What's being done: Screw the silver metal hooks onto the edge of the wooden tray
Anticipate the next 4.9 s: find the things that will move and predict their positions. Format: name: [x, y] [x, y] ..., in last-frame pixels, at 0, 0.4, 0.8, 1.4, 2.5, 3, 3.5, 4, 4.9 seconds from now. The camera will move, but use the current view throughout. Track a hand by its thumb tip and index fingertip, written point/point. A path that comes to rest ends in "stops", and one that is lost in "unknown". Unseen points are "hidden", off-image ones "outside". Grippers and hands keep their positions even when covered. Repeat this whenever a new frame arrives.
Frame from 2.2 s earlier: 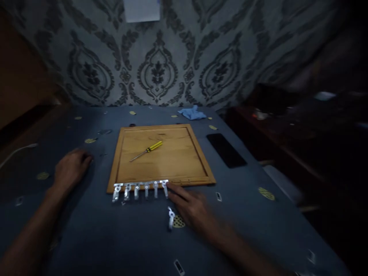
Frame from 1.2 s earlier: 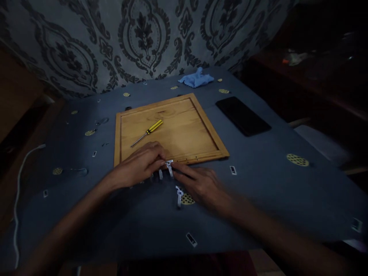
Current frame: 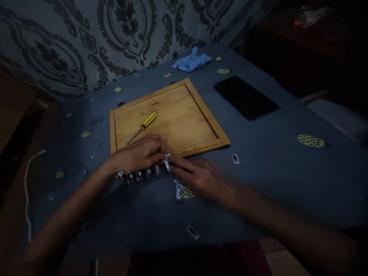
yellow and black screwdriver: [143, 126] [143, 126] [143, 126] [143, 126] [143, 126] [143, 126] [143, 126] [145, 127] [175, 118]
left hand: [165, 153]/[161, 157] [165, 154]/[162, 157] [167, 160]/[163, 147] [170, 171]/[165, 146] [170, 171]/[162, 146] [172, 172]/[162, 146] [172, 173]/[163, 150] stops
right hand: [181, 170]/[169, 168] [181, 170]/[169, 168] [181, 170]/[168, 168] [179, 172]/[167, 168] [182, 163]/[164, 158] [183, 163]/[161, 158] [167, 135]/[156, 130] [149, 122]/[145, 124] [173, 113]/[185, 109]

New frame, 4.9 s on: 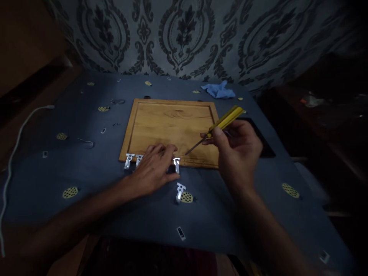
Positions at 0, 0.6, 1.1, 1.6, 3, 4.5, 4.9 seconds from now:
yellow and black screwdriver: [214, 130] [211, 143] [204, 144] [202, 146] [198, 141] [198, 141] [196, 144]
right hand: [212, 125]/[220, 126] [206, 145]/[217, 145] [200, 146]/[210, 145] [195, 152]/[204, 147] [187, 145]/[191, 140] [186, 145]/[192, 141] [184, 149]/[192, 143]

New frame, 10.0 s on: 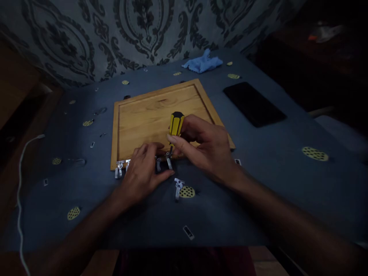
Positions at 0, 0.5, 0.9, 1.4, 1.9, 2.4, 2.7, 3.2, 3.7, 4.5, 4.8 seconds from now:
yellow and black screwdriver: [174, 133] [182, 127] [176, 131] stops
left hand: [169, 169]/[165, 149] [171, 171]/[165, 149] [170, 170]/[165, 150] [156, 160]/[151, 142] [160, 190]/[158, 158] [159, 173]/[157, 146] [158, 171]/[155, 146] [158, 172]/[151, 146] [173, 172]/[168, 148] [171, 170]/[166, 145] [171, 169]/[165, 147]
right hand: [167, 135]/[173, 139] [172, 130]/[179, 128] [167, 136]/[175, 137] [166, 138]/[172, 137] [167, 136]/[177, 141] [167, 135]/[176, 139] stops

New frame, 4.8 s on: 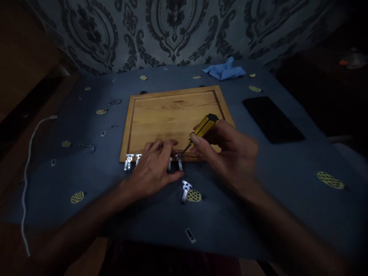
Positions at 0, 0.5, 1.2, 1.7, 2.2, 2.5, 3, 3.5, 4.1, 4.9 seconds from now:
yellow and black screwdriver: [198, 134] [202, 135] [204, 135] [201, 136] [200, 139] [203, 137] [206, 135] [200, 138] [200, 138] [207, 135]
right hand: [187, 137]/[196, 139] [191, 138]/[197, 142] [191, 137]/[202, 141] [187, 139]/[197, 140] [183, 144]/[204, 142] [186, 141]/[193, 130] [190, 137]/[198, 138] [184, 143]/[196, 144] [183, 143]/[194, 132] [194, 134]/[199, 131]

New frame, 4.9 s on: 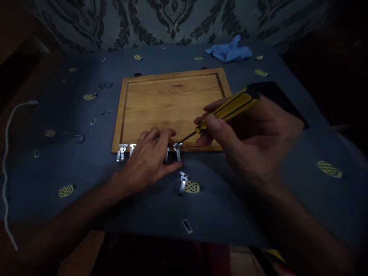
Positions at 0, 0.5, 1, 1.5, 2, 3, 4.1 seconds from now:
yellow and black screwdriver: [215, 118] [206, 122] [202, 125] [202, 124] [202, 122] hidden [203, 123]
right hand: [198, 116]/[204, 113] [185, 127]/[197, 121] [185, 130]/[192, 121] [184, 134]/[196, 124] [189, 124]/[192, 115] unknown

